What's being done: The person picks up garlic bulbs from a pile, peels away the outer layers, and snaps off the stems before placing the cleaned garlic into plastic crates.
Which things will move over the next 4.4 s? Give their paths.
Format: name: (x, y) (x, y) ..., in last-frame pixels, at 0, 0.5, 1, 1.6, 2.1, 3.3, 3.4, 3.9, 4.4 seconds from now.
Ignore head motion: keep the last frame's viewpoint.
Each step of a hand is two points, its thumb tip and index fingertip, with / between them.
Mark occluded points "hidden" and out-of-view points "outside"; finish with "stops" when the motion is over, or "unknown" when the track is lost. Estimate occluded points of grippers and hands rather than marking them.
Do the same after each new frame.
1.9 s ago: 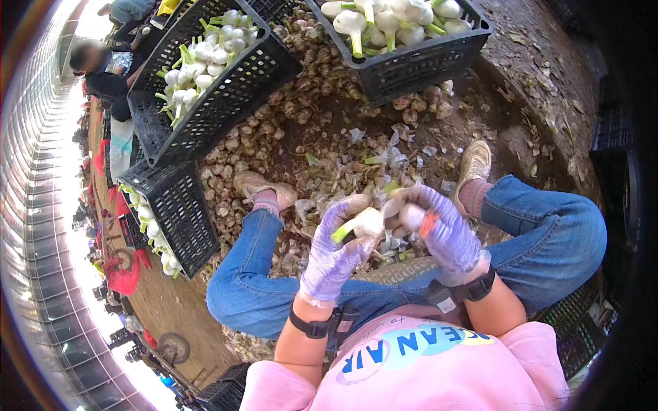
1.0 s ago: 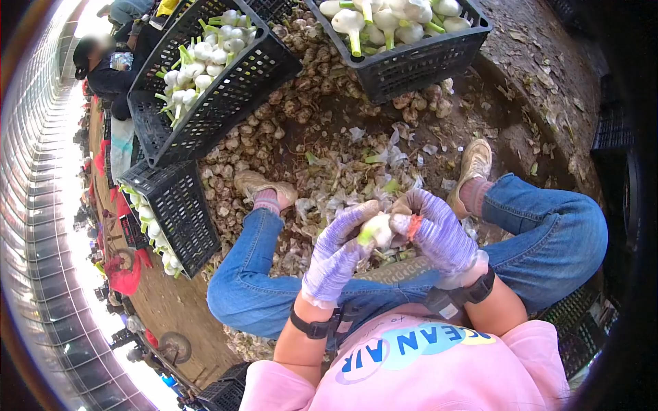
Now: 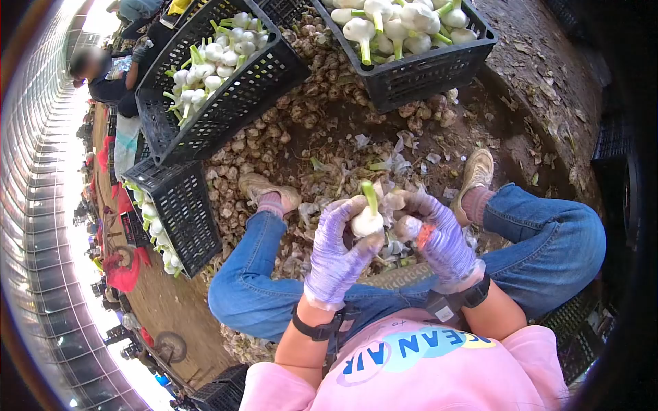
garlic bulb with green stem: (367, 223) (381, 235) (379, 234) (372, 243) (380, 216) (358, 205) (370, 211) (375, 221) (381, 214)
left hand: (381, 239)/(360, 202) (394, 253)/(379, 219) (392, 256)/(375, 213) (363, 223)/(374, 210) (360, 219)/(376, 197) (338, 216)/(338, 195) (352, 219)/(352, 198) (364, 226)/(358, 209) (381, 231)/(375, 212)
right hand: (403, 222)/(395, 198) (400, 224)/(393, 217) (396, 235)/(392, 225) (399, 243)/(391, 226) (417, 203)/(402, 202) (404, 228)/(417, 173) (385, 240)/(395, 199) (403, 230)/(400, 205) (398, 221)/(399, 209)

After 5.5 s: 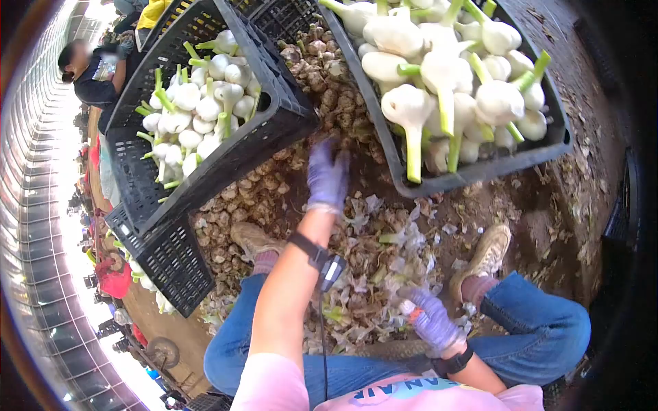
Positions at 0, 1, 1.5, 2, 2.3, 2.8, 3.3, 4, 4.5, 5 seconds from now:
garlic bulb with green stem: hidden (387, 338) (369, 392) (386, 355) (382, 370) (371, 384) (378, 372) (386, 360) (362, 358) (381, 366)
left hand: (341, 152)/(335, 137) (400, 361)/(383, 314) outside/(368, 371) (365, 352)/(395, 336) (356, 370)/(369, 334) (358, 408)/(370, 351) (388, 394)/(374, 356) (373, 379)/(372, 338) (334, 362)/(356, 333) (366, 366)/(376, 333)
right hand: (404, 310)/(402, 297) (419, 341)/(415, 320) (391, 393)/(388, 377) (405, 371)/(403, 358) (409, 378)/(393, 368) (437, 361)/(441, 332) (397, 368)/(397, 357) (403, 373)/(408, 366) (396, 380)/(402, 352) (389, 375)/(389, 364)

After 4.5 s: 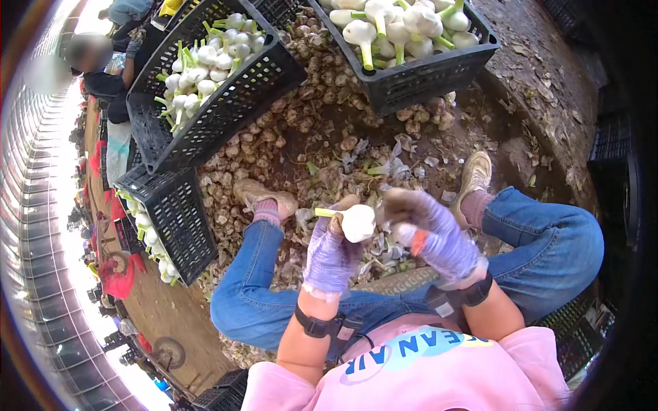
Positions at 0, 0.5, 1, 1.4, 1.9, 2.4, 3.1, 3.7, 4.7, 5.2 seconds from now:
garlic bulb with green stem: (358, 223) (373, 204) hidden hidden hidden hidden hidden hidden hidden hidden
garlic bulb with green stem: (349, 143) (349, 143) (349, 143) (367, 138) (377, 244) (374, 269) (378, 236) (377, 219) (370, 240) (360, 236)
left hand: (329, 219)/(348, 200) (356, 188)/(363, 178) (330, 126)/(320, 124) (378, 138)/(369, 133) (391, 264)/(372, 221) (371, 289)/(383, 241) (359, 226)/(369, 210) (373, 233)/(361, 210) (393, 254)/(364, 222) (335, 222)/(359, 215)
right hand: (396, 232)/(392, 195) (386, 228)/(384, 219) (399, 183)/(392, 186) (402, 182)/(396, 174) (393, 229)/(389, 220) (398, 261)/(390, 249) (396, 239)/(391, 232) (392, 236)/(398, 210) (392, 239)/(391, 224) (399, 255)/(394, 229)

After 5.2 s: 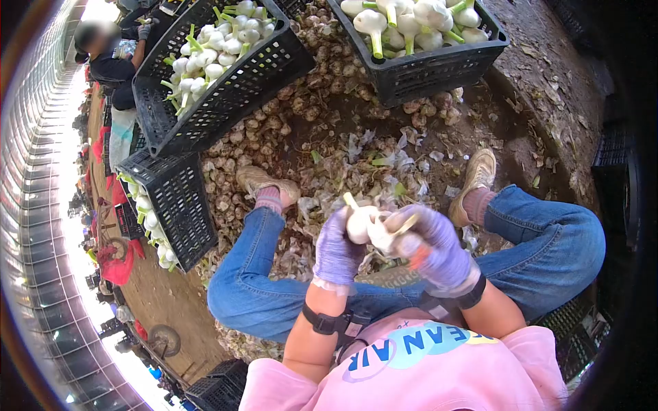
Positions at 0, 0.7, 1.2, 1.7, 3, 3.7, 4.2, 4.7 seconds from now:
garlic bulb with green stem: (363, 224) (164, 93) (173, 112) stops
garlic bulb with green stem: hidden hidden hidden (345, 146) (376, 225) (367, 213) (372, 220) (380, 224)
left hand: (339, 207)/(363, 202) (181, 138)/(187, 123) (281, 134)/(265, 130) (347, 154)/(343, 132) (344, 209)/(366, 195) (385, 230)/(353, 200) (381, 246)/(356, 200) (383, 253)/(372, 205)
right hand: (405, 241)/(399, 216) (390, 225)/(382, 208) (383, 196)/(381, 189) (393, 186)/(391, 173) (415, 222)/(397, 208) (394, 237)/(397, 203) (411, 218)/(407, 200) (404, 228)/(402, 202)

